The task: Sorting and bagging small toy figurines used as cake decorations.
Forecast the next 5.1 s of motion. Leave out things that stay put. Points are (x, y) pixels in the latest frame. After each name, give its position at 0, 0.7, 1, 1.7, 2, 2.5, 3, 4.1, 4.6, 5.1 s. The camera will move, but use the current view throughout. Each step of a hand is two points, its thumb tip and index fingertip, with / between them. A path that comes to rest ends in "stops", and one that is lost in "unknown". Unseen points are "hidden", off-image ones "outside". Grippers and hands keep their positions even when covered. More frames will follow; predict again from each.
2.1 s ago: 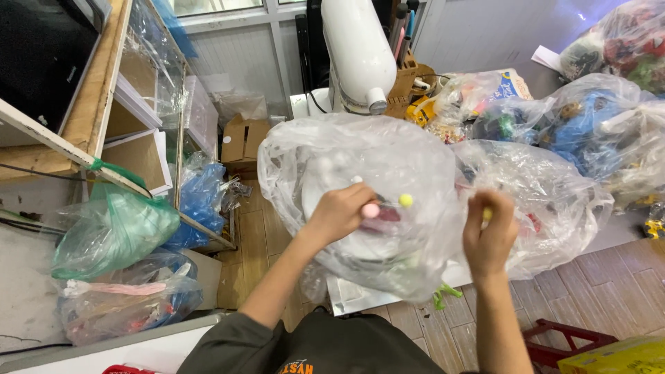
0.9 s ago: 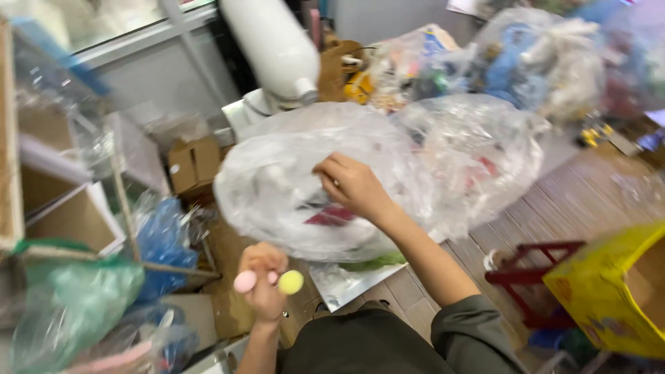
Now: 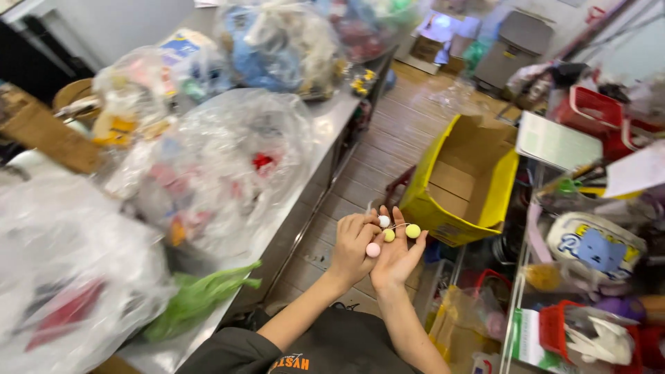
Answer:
bunch of pastel ball toppers: (390, 235) (391, 142) (388, 135) (504, 129) (574, 194) outside outside outside hidden hidden
teal ball topper: hidden (309, 72) (371, 87) (511, 120) (581, 190) outside outside outside hidden hidden
left hand: (382, 236)/(378, 231) (388, 142)/(389, 120) (305, 111)/(298, 100) (484, 152)/(494, 143) (500, 190)/(519, 179) (494, 211)/(515, 205) (500, 208)/(518, 203) outside (455, 104)/(457, 81) (269, 110)/(250, 95)
right hand: (427, 231)/(394, 209) (398, 157)/(382, 149) (406, 135)/(391, 129) (501, 150)/(484, 142) (587, 221)/(572, 214) outside outside outside (474, 134)/(476, 127) (305, 91)/(300, 83)

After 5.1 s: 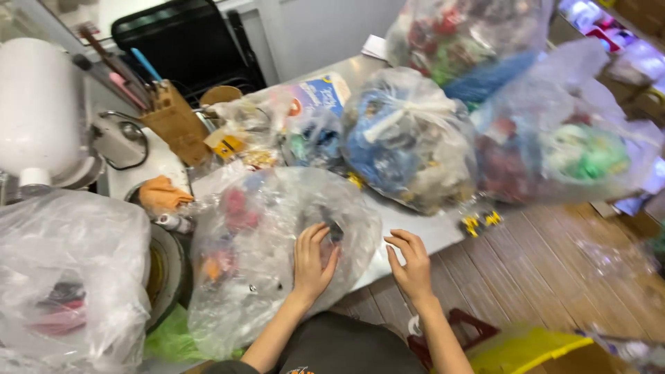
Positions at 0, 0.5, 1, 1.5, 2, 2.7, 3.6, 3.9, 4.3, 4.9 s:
large whitish plastic bag with white balls: (68, 280) (68, 280) (68, 280) (68, 280) (60, 265) (82, 271) (43, 297) stops
crinkled clear plastic wrapper: hidden hidden hidden (318, 214) (231, 215) (223, 211) outside (176, 371) hidden hidden
lime green plastic bag: (175, 338) (175, 338) (175, 338) (175, 338) (175, 338) (175, 338) (175, 338) (188, 351) (178, 359) (187, 330)
left hand: (336, 249)/(326, 228) (276, 242)/(237, 222) (299, 235)/(275, 223) (310, 274)/(304, 276) (78, 360)/outside (54, 271)/(53, 265) outside outside (150, 330)/(131, 332) (167, 356)/(162, 359)
right hand: (388, 248)/(388, 238) (316, 242)/(308, 226) (321, 235)/(307, 216) (327, 224)/(316, 184) (236, 237)/(228, 196) (237, 232)/(244, 196) outside (193, 347)/(177, 329) (202, 368)/(184, 343) (300, 267)/(300, 258)

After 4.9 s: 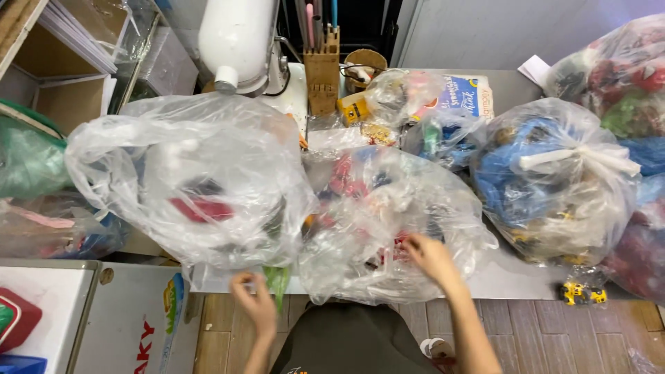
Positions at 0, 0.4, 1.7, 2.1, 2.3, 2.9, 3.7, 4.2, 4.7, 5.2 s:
clear plastic bag of toy figurines: (390, 226) (414, 218) (420, 213) (426, 216) (430, 220) (422, 218) stops
crinkled clear plastic wrapper: hidden hidden hidden hidden hidden hidden (216, 311) (230, 291) (243, 273) (243, 273)
crumpled translucent plastic bag: hidden hidden (325, 359) (265, 247) (260, 251) hidden hidden hidden hidden hidden
left hand: (264, 276)/(257, 276) (350, 193)/(353, 149) (292, 344)/(295, 315) (243, 269)/(236, 260) (254, 255)/(237, 250) (288, 239)/(268, 228) (221, 317)/(205, 324) (214, 255)/(196, 264) (228, 276)/(208, 277) (400, 257)/(388, 231)
right hand: (403, 253)/(403, 244) (460, 221)/(452, 189) (434, 228)/(422, 213) (433, 220)/(433, 215) (449, 222)/(446, 214) (479, 217)/(472, 213) (391, 311)/(373, 287) (398, 312)/(388, 290) (397, 274)/(395, 249) (410, 284)/(405, 260)

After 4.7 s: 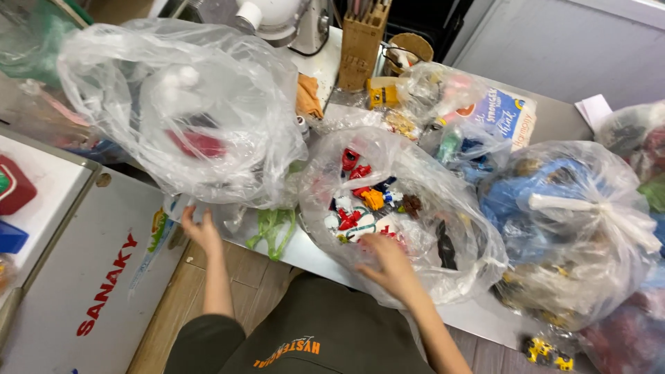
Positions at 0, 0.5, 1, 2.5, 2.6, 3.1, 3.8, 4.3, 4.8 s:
small clear plastic wrapper: hidden hidden hidden (492, 305) (471, 293) (414, 281) (332, 265) (257, 211) hidden
left hand: (207, 211)/(190, 205) (374, 248)/(372, 219) (369, 231)/(362, 218) (413, 204)/(416, 194) (411, 185)/(428, 173) (400, 194)/(406, 188) (329, 276)/(311, 260) (176, 313)/(157, 296) (103, 342)/(89, 332)
right hand: (361, 261)/(367, 237) (374, 277)/(377, 252) (418, 295)/(423, 260) (495, 315)/(504, 302) (468, 302)/(476, 283) (454, 270)/(461, 249) (350, 280)/(349, 252) (255, 204)/(258, 201) (282, 179)/(284, 173)

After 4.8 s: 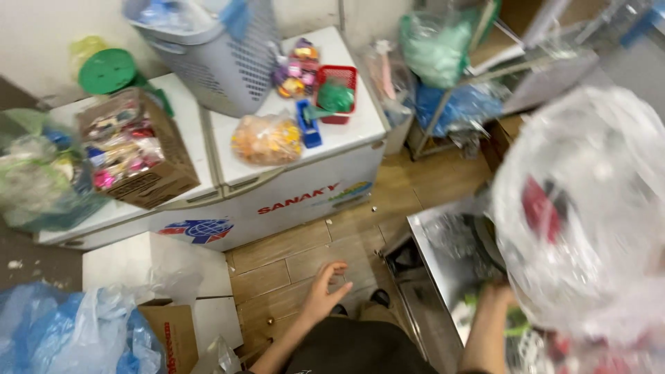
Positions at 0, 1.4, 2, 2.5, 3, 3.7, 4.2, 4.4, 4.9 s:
empty frosted plastic bag: hidden outside outside (260, 4) (331, 42) (170, 6) outside outside hidden
translucent green plastic bag: (335, 97) (335, 97) (335, 97) (335, 97) (335, 97) (333, 86) (334, 72) (366, 153) (406, 314)
left hand: (349, 285)/(345, 267) outside outside unknown
right hand: (526, 282)/(525, 275) (330, 190)/(332, 182) (292, 132)/(293, 129) (248, 19)/(245, 25) (368, 86)/(370, 78) (321, 77)/(336, 65) (365, 50)/(362, 56) (393, 122)/(385, 132) (427, 350)/(448, 347)

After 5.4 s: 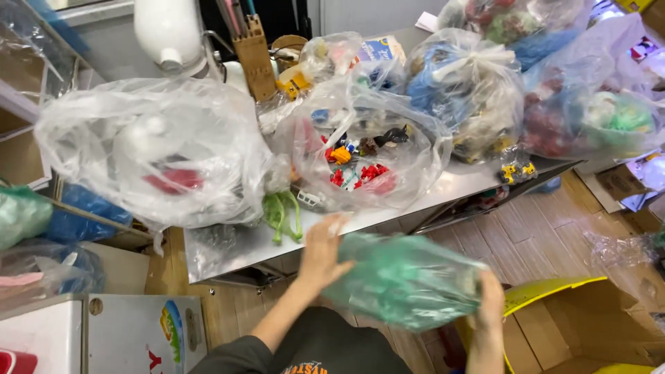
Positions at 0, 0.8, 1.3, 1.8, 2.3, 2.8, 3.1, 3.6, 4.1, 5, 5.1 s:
translucent green plastic bag: (405, 280) (369, 205) (386, 197) (389, 186) (378, 207) (387, 193) (406, 194) (409, 184) (419, 183) (408, 181) (414, 175)
orange and red toy figurines: (339, 155) hidden hidden (448, 101) (380, 189) (395, 176) (395, 195) (400, 175) (415, 169) (410, 159) (409, 158)
cluster of red toy figurines: (372, 173) (372, 173) (372, 173) (372, 173) (372, 173) (372, 173) (378, 163) (384, 164) (382, 151) hidden hidden
left hand: (354, 261)/(343, 219) (357, 221)/(348, 214) (397, 215)/(388, 211) (381, 177)/(373, 171) (346, 185)/(346, 175) (385, 205)/(340, 192) (394, 221)/(354, 205) (404, 206)/(366, 189) (410, 201)/(382, 185) (421, 188)/(377, 170) (409, 194)/(368, 178)
right hand: (481, 265)/(468, 262) (327, 150)/(320, 130) (333, 146)/(329, 134) (442, 100)/(417, 113) (374, 174)/(361, 186) (423, 163)/(398, 167) (389, 168)/(379, 145) (394, 167)/(377, 153) (384, 155)/(370, 150) (394, 210)/(378, 205) (385, 163)/(374, 162)

